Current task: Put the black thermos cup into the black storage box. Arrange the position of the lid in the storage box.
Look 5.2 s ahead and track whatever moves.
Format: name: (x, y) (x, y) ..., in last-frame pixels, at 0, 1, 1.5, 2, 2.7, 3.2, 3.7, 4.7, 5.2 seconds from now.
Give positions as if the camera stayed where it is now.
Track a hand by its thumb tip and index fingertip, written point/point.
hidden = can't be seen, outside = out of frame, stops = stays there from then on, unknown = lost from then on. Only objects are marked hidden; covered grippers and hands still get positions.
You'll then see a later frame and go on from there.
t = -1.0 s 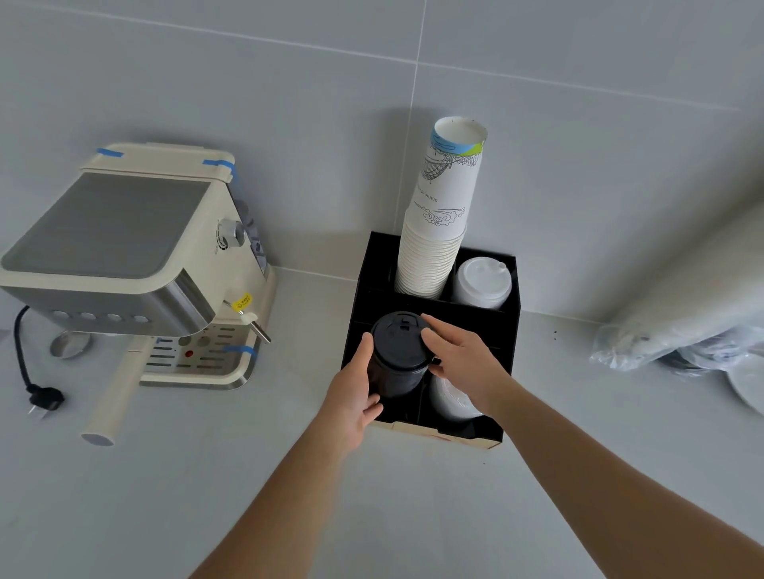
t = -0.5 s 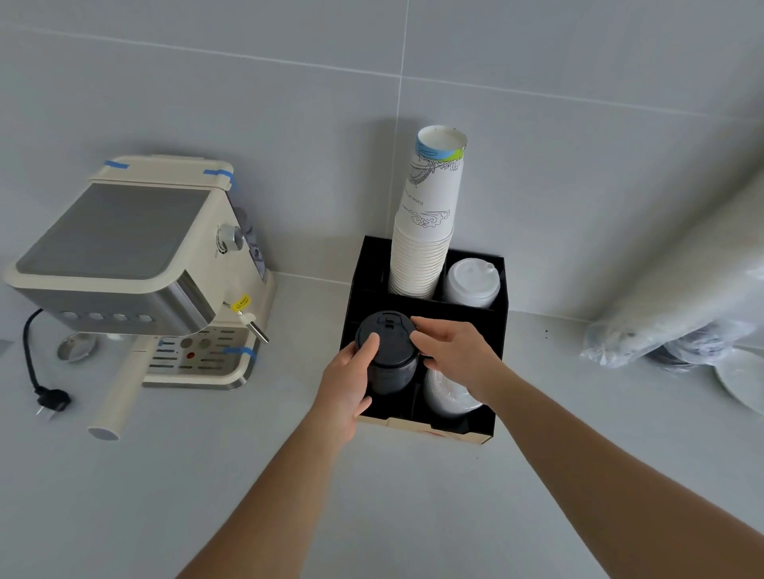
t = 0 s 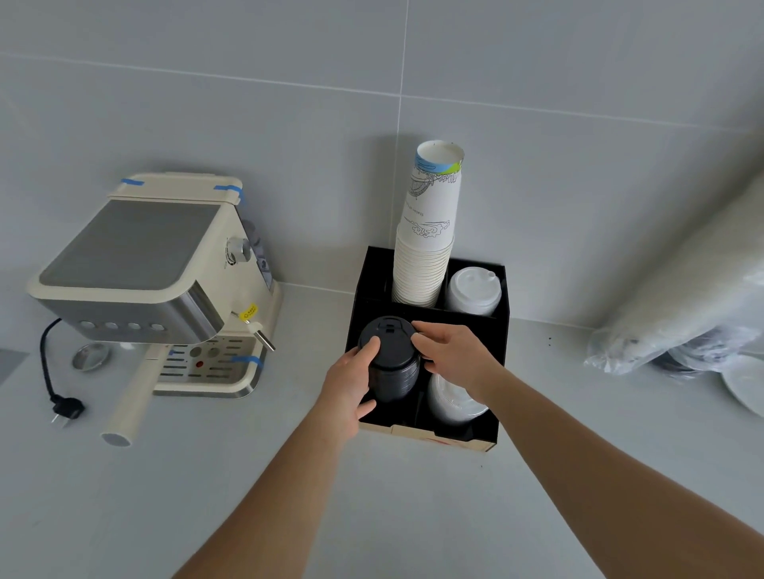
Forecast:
stack of translucent plastic lids: (455, 400) (455, 400) (463, 385) (466, 384) (467, 385) (468, 385) stops
left hand: (379, 339)/(373, 348) (442, 426)/(432, 441) (453, 386)/(442, 377) (450, 379)/(440, 368) (455, 382)/(453, 377) (462, 387)/(460, 380) (515, 316)/(516, 323) (468, 302)/(466, 292) (465, 305)/(468, 300)
right hand: (410, 338)/(407, 323) (504, 397)/(497, 381) (483, 404)/(485, 371) (486, 402)/(483, 376) (488, 402)/(483, 374) (493, 397)/(487, 367) (510, 311)/(512, 290) (485, 299)/(485, 273) (480, 302)/(485, 275)

